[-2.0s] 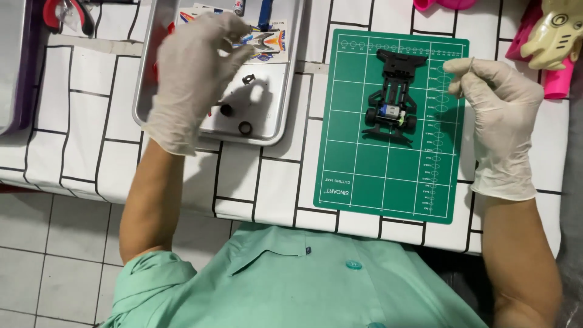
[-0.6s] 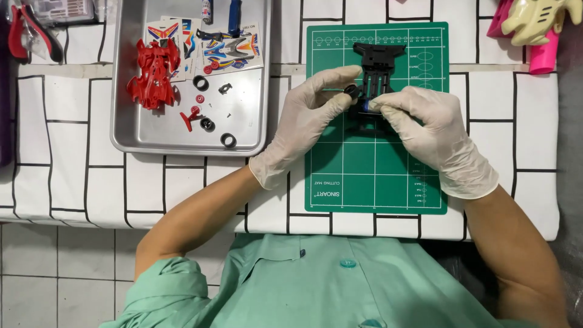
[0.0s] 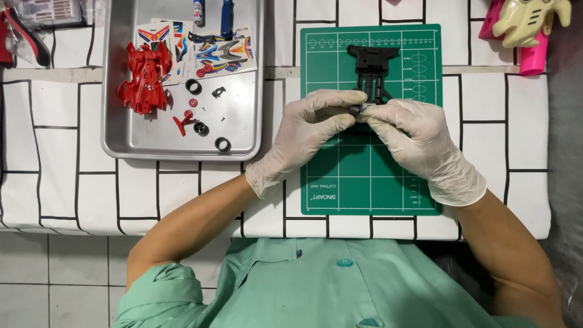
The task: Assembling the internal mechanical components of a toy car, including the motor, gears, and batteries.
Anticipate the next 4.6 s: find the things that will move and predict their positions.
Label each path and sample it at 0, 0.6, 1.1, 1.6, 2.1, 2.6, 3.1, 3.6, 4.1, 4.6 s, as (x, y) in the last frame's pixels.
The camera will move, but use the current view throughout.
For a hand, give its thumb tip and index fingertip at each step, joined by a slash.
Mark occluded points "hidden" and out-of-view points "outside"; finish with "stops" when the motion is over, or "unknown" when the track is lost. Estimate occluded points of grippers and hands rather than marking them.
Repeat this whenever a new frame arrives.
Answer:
black wheel hub: (356, 109) (355, 117) (355, 121) (355, 121) (353, 124) (354, 127) (354, 125) (354, 119) (354, 122) (355, 127)
left hand: (361, 117)/(362, 94) (359, 123)/(363, 99) (361, 127)/(364, 104) (361, 131)/(362, 103) (359, 134)/(359, 109) (360, 139)/(359, 110) (362, 131)/(364, 109) (362, 124)/(364, 100) (359, 133)/(358, 108) (368, 133)/(367, 108)
right hand: (373, 116)/(363, 113) (368, 120)/(358, 122) (370, 130)/(360, 133) (370, 125)/(361, 122) (382, 123)/(358, 116) (365, 129)/(355, 129) (366, 130)/(360, 136) (371, 123)/(360, 138) (370, 127)/(361, 122) (367, 126)/(357, 128)

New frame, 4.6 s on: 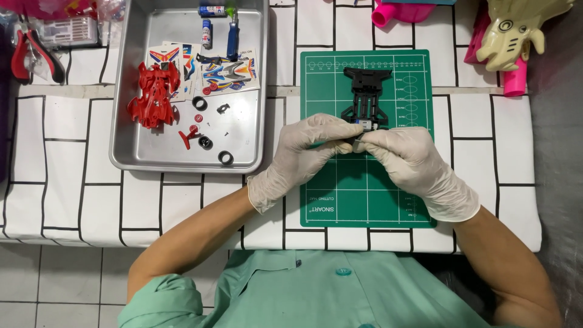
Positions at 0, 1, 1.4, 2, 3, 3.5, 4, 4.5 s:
left hand: (365, 146)/(364, 123) (355, 150)/(354, 130) (357, 153)/(355, 132) (364, 155)/(364, 116) (355, 153)/(356, 132) (360, 150)/(364, 123) (356, 150)/(360, 136) (356, 151)/(358, 133)
right hand: (364, 140)/(354, 142) (378, 142)/(353, 133) (362, 142)/(353, 146) (365, 145)/(361, 163) (359, 144)/(352, 147) (365, 149)/(358, 163) (360, 146)/(357, 155) (362, 142)/(362, 148)

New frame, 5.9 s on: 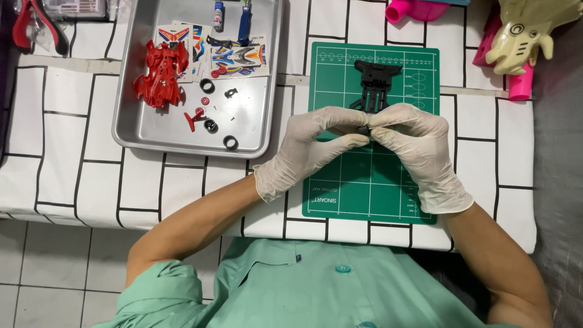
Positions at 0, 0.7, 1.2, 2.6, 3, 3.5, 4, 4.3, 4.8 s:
thin metal axle: hidden (431, 87) (435, 72) hidden hidden hidden hidden hidden hidden
black wheel hub: (364, 130) (408, 108) (423, 93) (398, 107) (385, 119) (379, 122) (377, 126) stops
black rubber tire: (207, 86) (207, 86) hidden hidden (376, 115) (375, 122) (374, 125) stops
left hand: (369, 137)/(368, 116) (350, 114)/(356, 106) (226, 112)/(225, 100) (376, 124)/(382, 94) (380, 124)/(382, 95) (380, 129)/(383, 104) (384, 132)/(382, 107) stops
right hand: (367, 129)/(369, 121) (411, 100)/(405, 94) (425, 83)/(419, 78) (399, 113)/(406, 96) (385, 116)/(387, 106) (387, 122)/(382, 124) (385, 127)/(380, 131) (383, 124)/(379, 129) (384, 120)/(383, 137)

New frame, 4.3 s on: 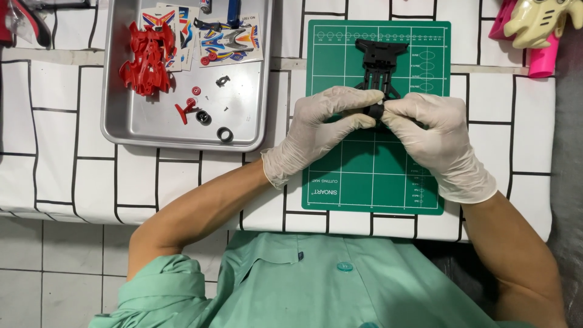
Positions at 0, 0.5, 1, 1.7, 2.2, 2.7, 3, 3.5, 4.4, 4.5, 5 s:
left hand: (382, 123)/(380, 92) (383, 122)/(380, 96) (381, 122)/(379, 91) (381, 121)/(378, 96) (382, 126)/(380, 99) (384, 126)/(379, 97) (382, 128)/(377, 101) (380, 120)/(376, 98) (384, 126)/(381, 104) (384, 122)/(383, 102) (382, 124)/(378, 106)
right hand: (386, 110)/(381, 116) (386, 106)/(385, 125) (389, 106)/(379, 114) (388, 111)/(379, 116) (389, 109)/(379, 120) (388, 111)/(383, 123) (382, 111)/(378, 122) (384, 109)/(377, 117) (387, 115)/(382, 128) stops

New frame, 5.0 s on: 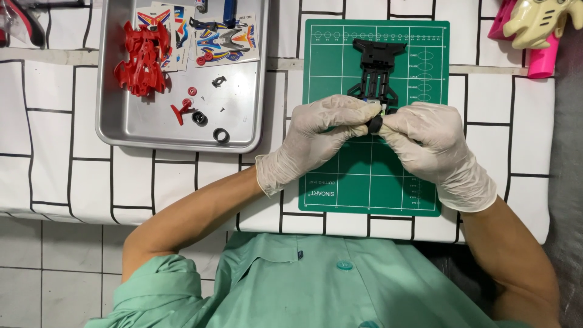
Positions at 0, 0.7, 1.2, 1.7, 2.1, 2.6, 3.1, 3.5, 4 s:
thin metal axle: hidden hidden hidden hidden (401, 110) (408, 95) hidden hidden hidden
black wheel hub: (375, 124) (374, 124) (373, 125) (373, 117) (375, 106) (385, 110) hidden hidden hidden
black rubber tire: (375, 124) (374, 124) (373, 125) (372, 117) (374, 106) (385, 110) hidden hidden hidden
left hand: (380, 127)/(375, 109) (378, 127)/(376, 114) (380, 127)/(377, 111) (382, 128)/(383, 100) (362, 112)/(372, 87) (361, 108)/(370, 83) (371, 104)/(364, 57) stops
right hand: (383, 120)/(379, 133) (378, 123)/(378, 136) (374, 123)/(378, 138) (381, 117)/(379, 122) (380, 113)/(387, 94) (395, 101)/(393, 102) (433, 62)/(419, 54) (432, 67)/(419, 58) (425, 63)/(418, 57)

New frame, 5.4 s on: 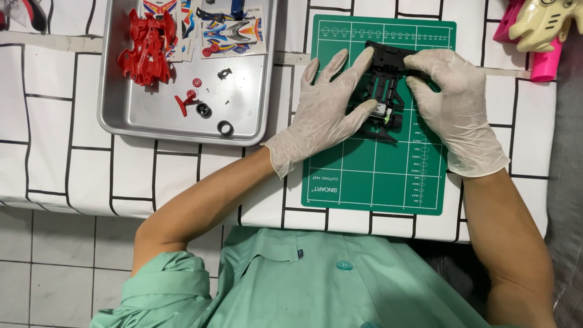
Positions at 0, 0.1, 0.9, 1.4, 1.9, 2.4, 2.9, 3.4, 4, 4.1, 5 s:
black wheel hub: (204, 110) (204, 110) (204, 110) (204, 110) (204, 110) (204, 110) (204, 110) (218, 80) (346, 64) (363, 62) (365, 60)
left hand: (374, 104)/(370, 50) (374, 105)/(369, 50) (374, 104)/(369, 50) (374, 103)/(369, 50) (373, 103)/(369, 50) (378, 103)/(386, 62) (194, 111)/(205, 93) (222, 96)/(224, 71) (368, 77)/(378, 57) (357, 67)/(371, 44) (363, 69)/(369, 47)

